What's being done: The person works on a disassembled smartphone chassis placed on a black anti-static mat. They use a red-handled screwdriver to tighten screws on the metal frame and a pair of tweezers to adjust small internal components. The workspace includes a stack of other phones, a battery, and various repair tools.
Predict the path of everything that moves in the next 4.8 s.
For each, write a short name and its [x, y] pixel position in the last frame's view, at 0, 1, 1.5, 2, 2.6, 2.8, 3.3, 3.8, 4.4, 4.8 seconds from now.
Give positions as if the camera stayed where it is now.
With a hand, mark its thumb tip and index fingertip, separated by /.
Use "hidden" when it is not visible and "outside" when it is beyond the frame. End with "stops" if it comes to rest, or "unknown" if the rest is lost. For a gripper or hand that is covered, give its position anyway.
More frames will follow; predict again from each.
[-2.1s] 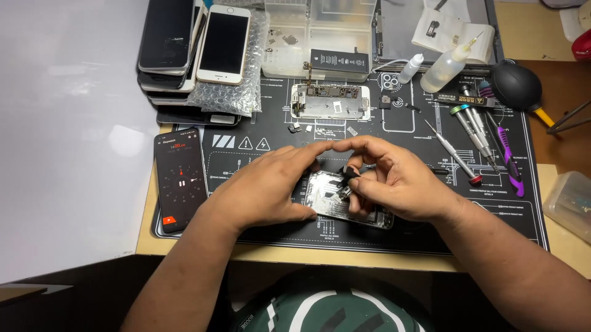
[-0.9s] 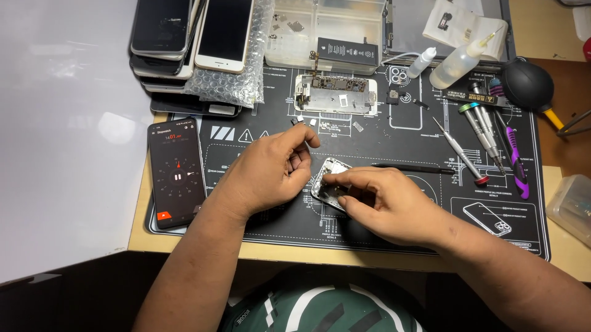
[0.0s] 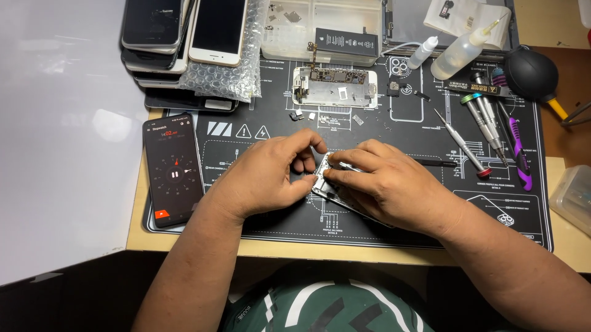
silver phone chassis: [351, 192] [357, 190] [358, 191] [357, 189] [354, 188] [355, 189] [358, 189] [357, 191] [357, 191] [348, 206]
left hand: [309, 181]/[321, 158] [319, 177]/[319, 155] [319, 176]/[321, 152] [316, 175]/[321, 157] [313, 171]/[324, 149] [322, 175]/[325, 153] [315, 176]/[326, 148] [315, 178]/[324, 148] [313, 173]/[319, 154] [308, 169]/[317, 164]
right hand: [345, 184]/[328, 176] [354, 175]/[335, 164] [354, 172]/[338, 165] [357, 174]/[337, 166] [342, 183]/[328, 168] [342, 185]/[326, 167] [350, 180]/[329, 163] [350, 172]/[326, 164] [364, 172]/[341, 150] [354, 186]/[341, 163]

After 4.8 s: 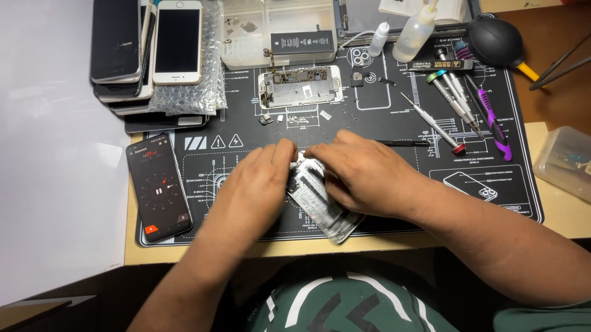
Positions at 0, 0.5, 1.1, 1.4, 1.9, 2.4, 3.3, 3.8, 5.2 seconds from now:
silver phone chassis: [324, 198] [333, 192] stops
red-capped silver screwdriver: [434, 124] [434, 124] [434, 124] [434, 124] hidden hidden [423, 110] [424, 122] [437, 87]
left hand: [280, 168]/[289, 162] [299, 149]/[302, 145] [308, 174]/[307, 168] [307, 175]/[308, 169] [309, 174]/[310, 164] [310, 174]/[307, 156] [321, 179]/[307, 154] [323, 182]/[317, 162] [328, 186]/[319, 157]
right hand: [330, 178]/[313, 158] [343, 167]/[340, 159] [328, 167]/[320, 162] [328, 170]/[324, 162] [362, 134]/[352, 129] [359, 140]/[350, 128] [427, 116]/[429, 104] [426, 101]/[407, 100] [422, 126]/[406, 82]

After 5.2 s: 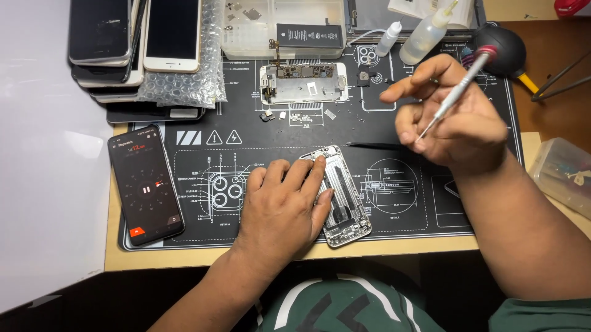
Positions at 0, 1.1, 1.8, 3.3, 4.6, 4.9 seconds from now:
red-capped silver screwdriver: [454, 95] [381, 118] [356, 127] [369, 149] [368, 150] [363, 149]
right hand: [433, 133]/[421, 88] [349, 121]/[342, 119] [332, 132]/[332, 125] [343, 157]/[340, 151] stops

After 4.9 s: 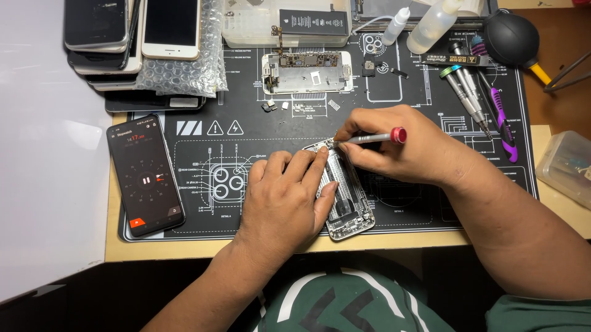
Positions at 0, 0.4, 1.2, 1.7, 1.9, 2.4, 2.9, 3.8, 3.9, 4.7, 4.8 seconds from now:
red-capped silver screwdriver: [369, 138] [338, 122] [337, 123] [341, 122] [336, 123] [338, 119] [399, 71] [359, 88] [359, 89] [355, 110] [355, 110]
right hand: [344, 149]/[345, 144] [330, 140]/[314, 110] [339, 121]/[334, 95] [334, 133]/[335, 92] [336, 124]/[331, 93] [332, 127]/[335, 89] [370, 82]/[378, 71] [340, 98]/[341, 91] [339, 97]/[341, 91] [342, 122]/[340, 119] [340, 123]/[341, 119]

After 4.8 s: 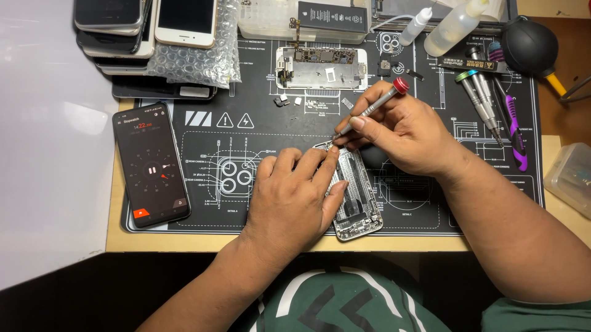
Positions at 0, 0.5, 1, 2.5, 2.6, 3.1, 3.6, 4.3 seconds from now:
red-capped silver screwdriver: [371, 110] [372, 110] [400, 82] [412, 62] [404, 64] [404, 61] [432, 58] [357, 126]
small black speaker module: [384, 68] [384, 68] [384, 68] [384, 67] [383, 67] [385, 67] [398, 67] [322, 138]
left hand: [344, 181]/[335, 151] [344, 181]/[335, 150] [344, 181]/[335, 150] [346, 183]/[336, 152] [346, 183]/[336, 152] [345, 182]/[335, 151] [346, 185]/[327, 150] [329, 151]/[319, 127]
right hand: [355, 122]/[355, 119] [357, 122]/[355, 118] [386, 91]/[379, 86] [394, 66]/[401, 71] [385, 69]/[396, 71] [383, 75]/[393, 56] [397, 73]/[422, 72] [334, 135]/[338, 144]

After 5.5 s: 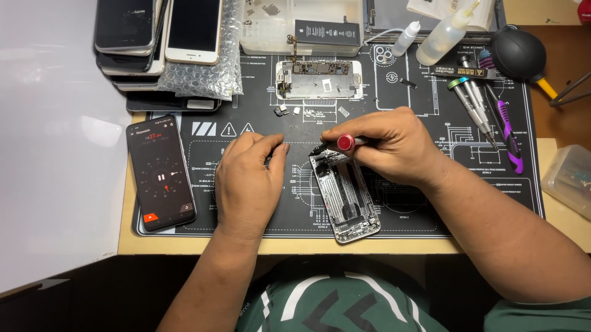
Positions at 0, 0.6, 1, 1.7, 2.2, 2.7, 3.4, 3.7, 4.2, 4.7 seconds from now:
red-capped silver screwdriver: [356, 142] [352, 128] [351, 123] [352, 151] [361, 130] [347, 144] [341, 149] [337, 155] [335, 152] [377, 118]
small black speaker module: [319, 148] [316, 141] [290, 134] [314, 141] [330, 135] [323, 157] [318, 160] hidden hidden hidden
left hand: [282, 145]/[280, 143] [268, 136]/[274, 126] [282, 139]/[284, 134] [308, 150]/[310, 136] [304, 148]/[300, 142] [319, 177]/[320, 174] [316, 178]/[321, 174] [320, 178]/[319, 174] [324, 174]/[316, 172] [326, 171]/[325, 166]
right hand: [336, 141]/[326, 135] [329, 128]/[322, 127] [329, 130]/[327, 134] [335, 149]/[324, 138] [344, 133]/[335, 116] [336, 152]/[323, 146] [334, 157]/[333, 156] [332, 161]/[321, 153] [327, 159]/[328, 153] [358, 115]/[354, 115]

